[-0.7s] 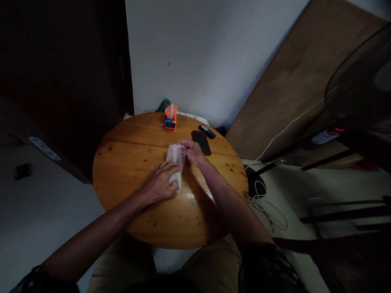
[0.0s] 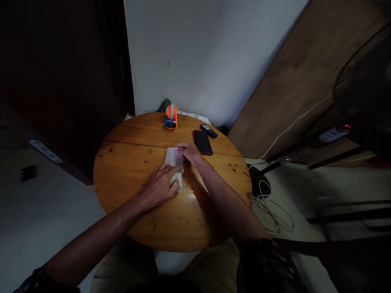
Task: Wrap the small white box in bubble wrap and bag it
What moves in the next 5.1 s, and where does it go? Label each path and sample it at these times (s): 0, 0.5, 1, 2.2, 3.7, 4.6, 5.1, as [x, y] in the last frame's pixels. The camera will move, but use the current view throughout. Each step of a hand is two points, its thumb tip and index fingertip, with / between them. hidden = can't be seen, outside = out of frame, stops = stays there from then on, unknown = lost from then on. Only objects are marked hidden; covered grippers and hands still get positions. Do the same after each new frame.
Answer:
pinkish bubble wrap sheet: [175, 167] [176, 164] [172, 175] [171, 188] [171, 171] stops
small white box with red logo: [176, 179] hidden hidden hidden [172, 173] stops
left hand: [175, 180]/[182, 171] [174, 179]/[177, 173] [172, 177]/[165, 159] [168, 189]/[175, 174] [173, 171]/[168, 151] [171, 170]/[165, 149] [171, 169]/[166, 149]
right hand: [174, 150]/[175, 147] [176, 152]/[176, 148] [172, 171]/[175, 170] [175, 195]/[167, 197] [175, 167]/[178, 152] [173, 154]/[174, 147] [174, 154]/[174, 145]

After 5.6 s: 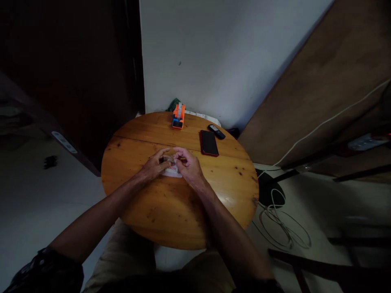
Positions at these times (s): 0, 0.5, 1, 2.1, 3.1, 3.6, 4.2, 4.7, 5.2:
small white box with red logo: [172, 168] [172, 167] [170, 167] [173, 167] [173, 167] [172, 167] [176, 174] [174, 170] [174, 177]
left hand: [173, 164]/[171, 150] [170, 165]/[173, 156] [170, 164]/[172, 155] [163, 159]/[163, 149] [168, 164]/[168, 151] [169, 164]/[169, 151] [175, 176]/[176, 153] [176, 172]/[173, 150] [175, 170]/[177, 154]
right hand: [175, 161]/[171, 150] [180, 166]/[170, 163] [179, 171]/[167, 172] [186, 163]/[181, 158] [180, 162]/[178, 161] [176, 163]/[173, 166] [193, 149]/[189, 151] [183, 159]/[185, 150] [194, 151]/[197, 145]

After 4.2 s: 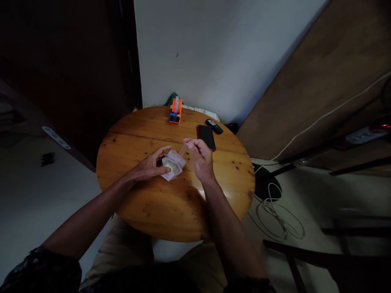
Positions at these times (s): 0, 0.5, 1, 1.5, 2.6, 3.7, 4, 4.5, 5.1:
pinkish bubble wrap sheet: [173, 165] [172, 161] [174, 162] [170, 166] [172, 156] [164, 164] [165, 164] [168, 167] [169, 168]
left hand: [172, 170]/[173, 147] [172, 167]/[170, 144] [171, 164]/[173, 149] [169, 160]/[173, 152] [154, 151]/[154, 147] [156, 214]/[158, 214] [157, 157]/[161, 151] [172, 194]/[170, 157] [171, 182]/[166, 153]
right hand: [189, 143]/[186, 145] [179, 153]/[181, 144] [191, 145]/[194, 139] [178, 150]/[182, 154] [194, 149]/[193, 146] stops

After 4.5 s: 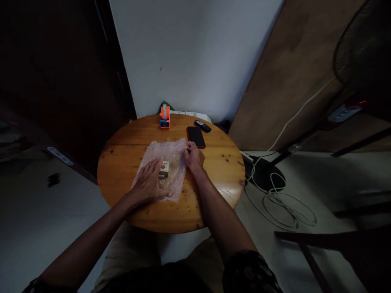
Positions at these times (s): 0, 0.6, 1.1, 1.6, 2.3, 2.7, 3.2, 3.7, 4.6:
pinkish bubble wrap sheet: [164, 168] [165, 169] [166, 168] [164, 168] [158, 165] [161, 161] [165, 169] [163, 168] [161, 169]
small white box with red logo: [164, 169] [164, 169] [164, 169] [178, 162] [201, 156] [201, 156] [201, 156] [201, 156] [161, 166]
left hand: [169, 192]/[163, 158] [167, 181]/[160, 156] [172, 184]/[161, 155] stops
right hand: [185, 150]/[186, 143] [185, 150]/[186, 144] [186, 151]/[186, 142] [180, 167]/[178, 156] [160, 167]/[159, 162] [132, 173]/[136, 169] [175, 160]/[177, 155] [178, 158]/[178, 152] [163, 169]/[164, 163]

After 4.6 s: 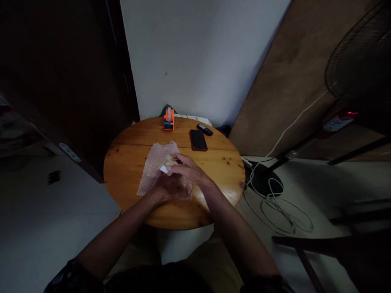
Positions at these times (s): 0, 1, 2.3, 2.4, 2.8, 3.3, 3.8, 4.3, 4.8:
left hand: [186, 191]/[183, 170] [167, 189]/[165, 162] [167, 189]/[165, 161] [167, 189]/[165, 161] [167, 189]/[165, 162] [163, 187]/[164, 164] [156, 194]/[160, 195] [157, 194]/[159, 196] [157, 181]/[158, 182]
right hand: [169, 168]/[170, 163] [172, 176]/[170, 160] [172, 175]/[171, 164] [172, 176]/[171, 164] [172, 176]/[170, 165] [172, 176]/[170, 164] [172, 175]/[170, 164] [172, 174]/[170, 163] [176, 166]/[173, 157]

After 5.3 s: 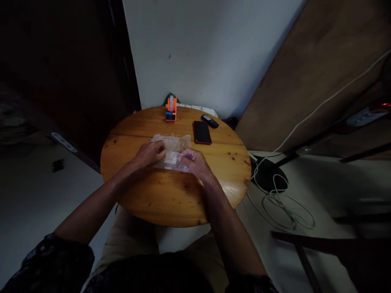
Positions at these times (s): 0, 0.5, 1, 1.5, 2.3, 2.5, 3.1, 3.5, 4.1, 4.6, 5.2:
small white box with red logo: [172, 159] [171, 160] [171, 163] [170, 162] hidden hidden hidden [178, 166] [176, 165] [173, 164] [172, 162]
left hand: [163, 151]/[164, 152] [172, 158]/[165, 159] [170, 161]/[165, 161] [171, 161]/[168, 158] [151, 161]/[149, 161] [150, 161]/[150, 162] [171, 168]/[170, 170] [170, 169]/[169, 168] [170, 165]/[167, 169] [173, 167]/[173, 166] [172, 163]/[173, 153]
right hand: [178, 158]/[179, 159] [177, 158]/[179, 160] [176, 159]/[181, 162] [175, 159]/[172, 160] [165, 169]/[163, 163] [166, 168]/[163, 164] [180, 164]/[170, 149] [188, 167]/[194, 156] [188, 164]/[191, 154] [176, 157]/[180, 149] [172, 167]/[169, 151]

